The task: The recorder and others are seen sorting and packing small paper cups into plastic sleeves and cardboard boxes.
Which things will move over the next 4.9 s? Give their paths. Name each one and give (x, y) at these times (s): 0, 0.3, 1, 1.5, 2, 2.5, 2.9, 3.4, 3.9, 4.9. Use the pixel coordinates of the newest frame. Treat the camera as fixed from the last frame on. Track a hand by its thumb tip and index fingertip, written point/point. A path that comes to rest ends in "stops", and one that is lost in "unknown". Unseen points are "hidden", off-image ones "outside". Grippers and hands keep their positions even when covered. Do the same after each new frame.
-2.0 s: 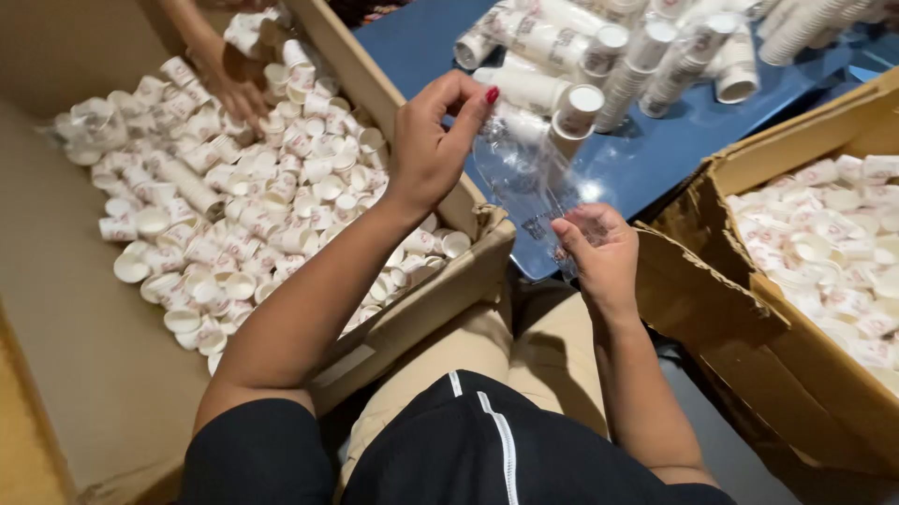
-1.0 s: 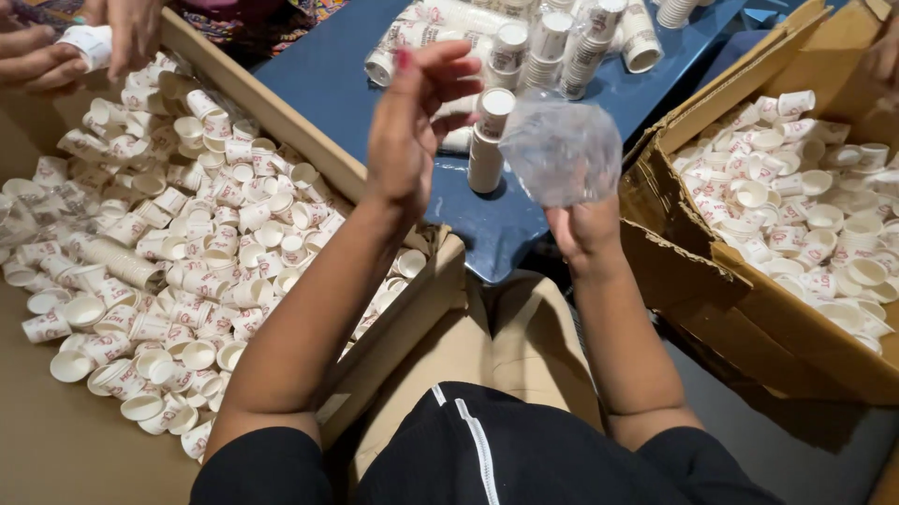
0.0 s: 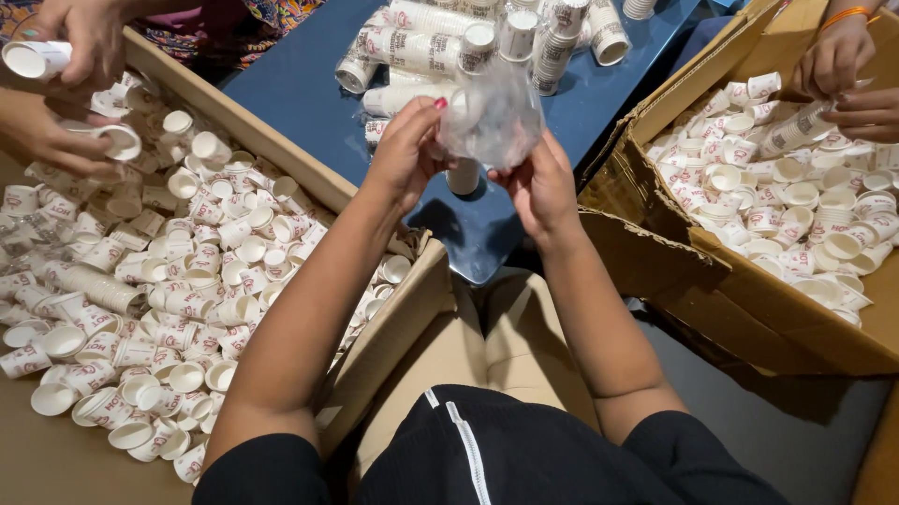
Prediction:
clear plastic sleeve: (493, 112) (482, 112) (494, 109) (513, 138) (511, 191) (530, 244) (453, 239) (482, 233) (510, 185) (535, 88)
tall stack of paper cups: (465, 154) (465, 154) (465, 154) (494, 147) (505, 189) (519, 242) (446, 238) (476, 232) (506, 183) (531, 86)
left hand: (439, 109)/(446, 116) (443, 94)/(449, 96) (452, 101)/(457, 109) (456, 160)/(444, 159) (462, 129)/(468, 131) (501, 159)/(501, 159) (501, 153)/(502, 146) (510, 170)/(499, 165) (478, 122)/(487, 141) (479, 148)/(455, 91)
right hand: (529, 127)/(510, 118) (526, 119)/(515, 118) (513, 113)/(503, 110) (494, 177)/(492, 168) (514, 153)/(515, 147) (507, 165)/(491, 163) (493, 180)/(484, 171) (525, 153)/(495, 141) (467, 201)/(509, 144) (499, 137)/(556, 98)

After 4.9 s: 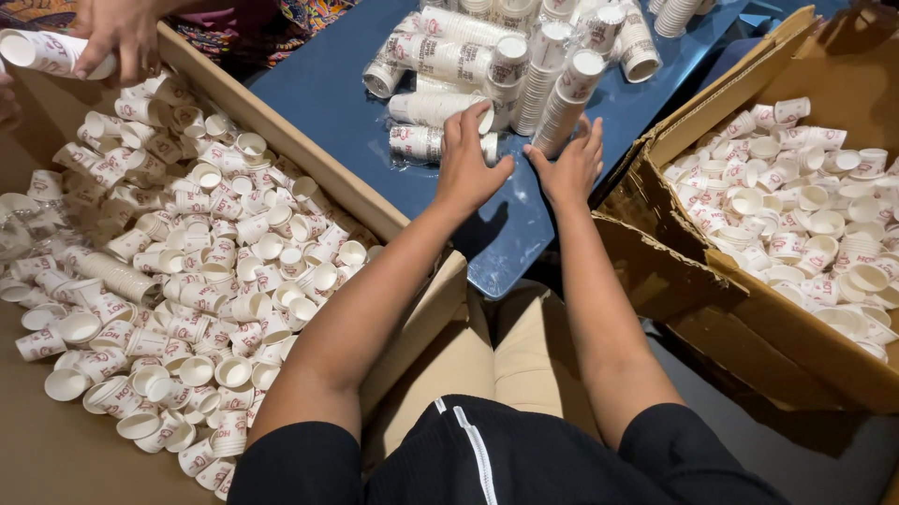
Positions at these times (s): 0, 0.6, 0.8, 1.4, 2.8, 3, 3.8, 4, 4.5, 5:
clear plastic sleeve: (566, 104) (566, 56) (567, 54) (569, 50) hidden hidden hidden hidden hidden hidden
tall stack of paper cups: (566, 104) (570, 45) (570, 40) (573, 36) hidden hidden hidden hidden hidden hidden
wrapped cup pack with dark print: (441, 146) (456, 112) (461, 101) (464, 91) (418, 123) stops
wrapped white cup pack: (438, 111) (452, 69) (459, 57) (464, 42) (350, 103) stops
wrapped cup pack with dark print: (440, 58) (445, 10) outside outside hidden hidden hidden hidden hidden hidden
short stack of nested paper cups: hidden hidden hidden hidden hidden hidden (273, 360) (271, 354) (250, 381) (184, 342)
left hand: (507, 161)/(487, 103) (448, 143)/(461, 37) (451, 132)/(467, 26) (453, 123)/(471, 19) (186, 485)/(130, 406) (247, 474)/(184, 404) (289, 381)/(268, 344) (290, 368)/(254, 352) (261, 429)/(246, 383) (227, 337)/(134, 282)
right hand: (526, 151)/(587, 115) (514, 96)/(614, 49) (517, 91)/(613, 44) (521, 86)/(614, 57) (336, 282)/(293, 257) (331, 287)/(291, 260) (332, 297)/(315, 288) (338, 318)/(321, 317) (299, 267)/(282, 276) (172, 321)/(167, 309)

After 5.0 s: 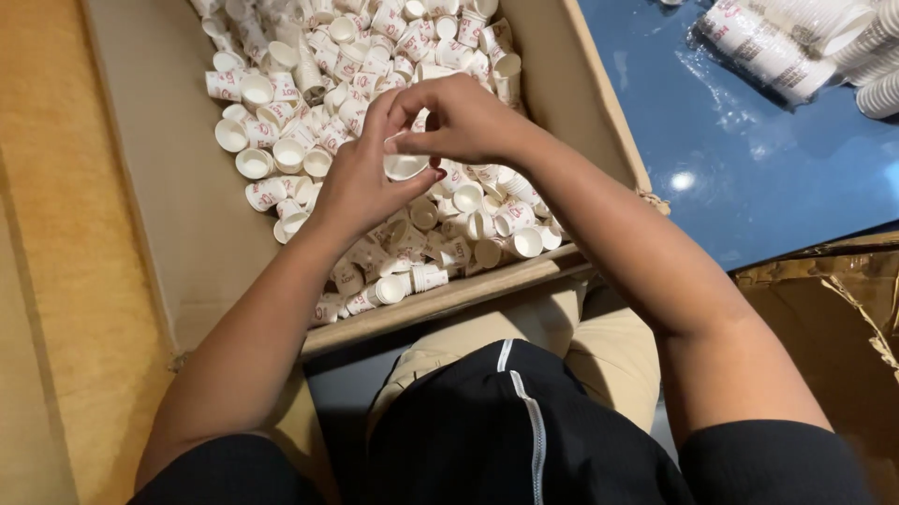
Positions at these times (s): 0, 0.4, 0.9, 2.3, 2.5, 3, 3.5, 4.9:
short stack of nested paper cups: (405, 164) (437, 200) (411, 168) (420, 180) (426, 177) (395, 165) (410, 165) (400, 156)
left hand: (440, 181)/(394, 81) (458, 224)/(439, 177) (439, 196)/(426, 152) (452, 201)/(428, 161) (459, 204)/(439, 160) (432, 175)/(412, 90) (449, 178)/(422, 146) (427, 159)/(413, 71)
right hand: (406, 139)/(406, 125) (495, 172)/(488, 172) (476, 134)/(478, 130) (495, 206)/(485, 196) (487, 176)/(485, 169) (391, 161)/(366, 132) (499, 183)/(487, 157) (397, 153)/(371, 123)

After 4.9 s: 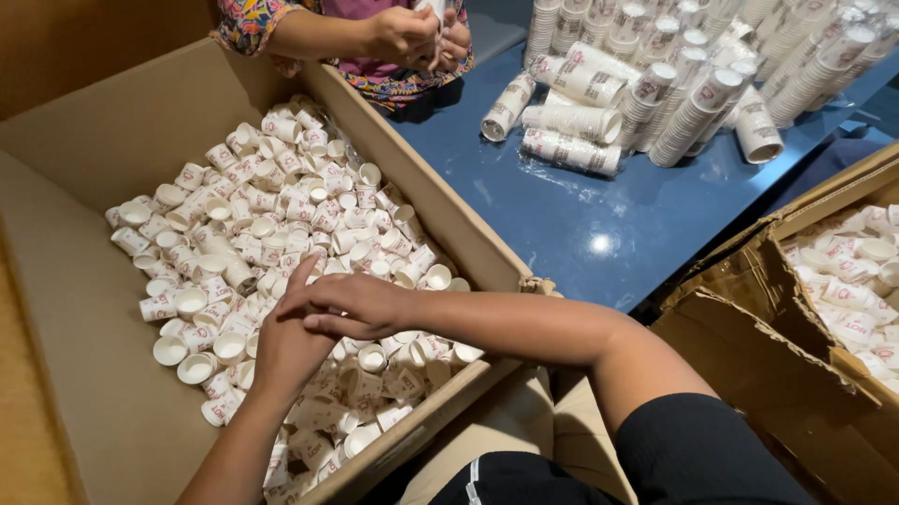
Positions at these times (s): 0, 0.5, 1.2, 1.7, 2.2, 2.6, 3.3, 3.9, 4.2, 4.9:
short stack of nested paper cups: (316, 323) (339, 310) (348, 313) (328, 299) (334, 304) (335, 305) (338, 308) stops
left hand: (342, 317)/(310, 255) (367, 313)/(337, 283) (376, 316)/(348, 286) (365, 304)/(309, 258) (359, 310)/(326, 268) (362, 317)/(334, 281) (367, 307)/(337, 287) (366, 313)/(340, 288) (371, 316)/(346, 289) (378, 313)/(347, 284)
right hand: (310, 321)/(282, 306) (432, 330)/(420, 315) (416, 295)/(393, 292) (341, 270)/(323, 218) (413, 294)/(387, 259) (383, 266)/(367, 226) (403, 310)/(398, 297) (430, 290)/(415, 294) (418, 286)/(392, 285) (392, 256)/(372, 246)

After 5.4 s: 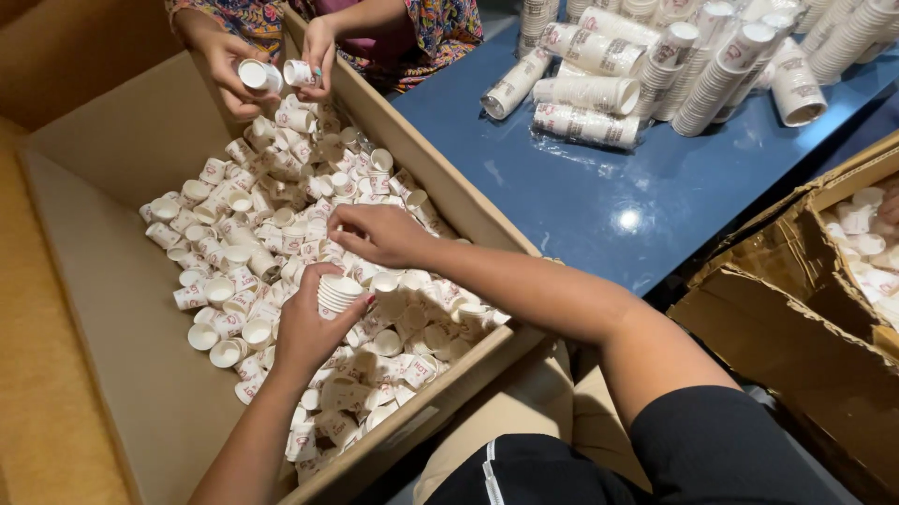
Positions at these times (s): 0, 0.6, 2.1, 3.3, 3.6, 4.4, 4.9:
left hand: (369, 297)/(339, 275) (367, 298)/(340, 269) (379, 301)/(353, 272) (359, 285)/(314, 239) (353, 290)/(326, 250) (374, 303)/(353, 267) (370, 299)/(346, 265)
right hand: (338, 240)/(332, 230) (386, 266)/(380, 266) (454, 316)/(431, 315) (326, 257)/(342, 269) (332, 249)/(343, 271) (412, 262)/(398, 256) (393, 232)/(373, 207)

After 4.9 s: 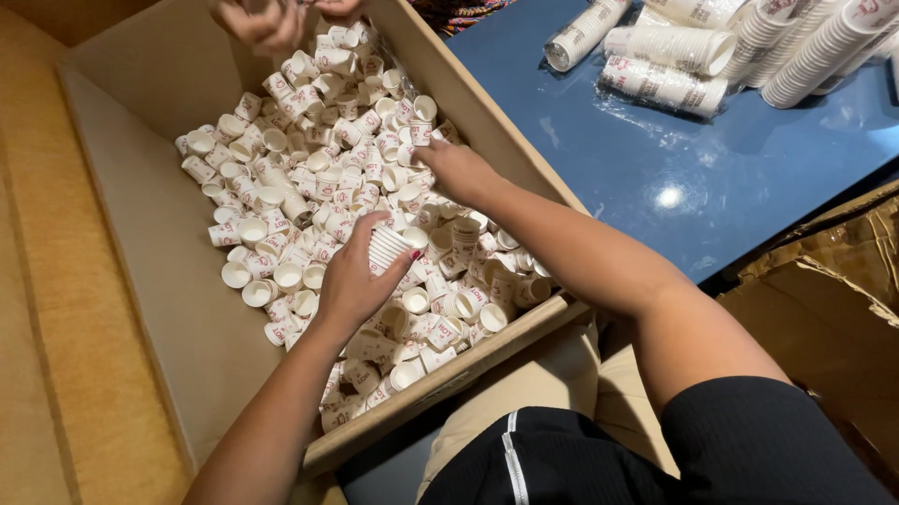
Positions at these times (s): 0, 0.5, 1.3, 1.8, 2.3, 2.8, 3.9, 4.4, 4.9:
short stack of nested paper cups: (388, 250) (371, 240) (384, 245) (369, 238) (371, 247) (378, 249) (370, 241) (380, 247) (391, 247)
left hand: (412, 258)/(389, 220) (391, 253)/(345, 200) (404, 248)/(383, 217) (397, 235)/(362, 192) (393, 247)/(371, 223) (397, 249)/(378, 219) (391, 245)/(365, 209) (399, 247)/(382, 216) (409, 250)/(390, 215)
right hand: (435, 189)/(417, 160) (363, 217)/(340, 168) (443, 232)/(434, 230) (392, 174)/(376, 152) (444, 242)/(442, 229) (448, 290)/(431, 285) (361, 206)/(340, 195) (466, 251)/(463, 247) (468, 218)/(460, 208)

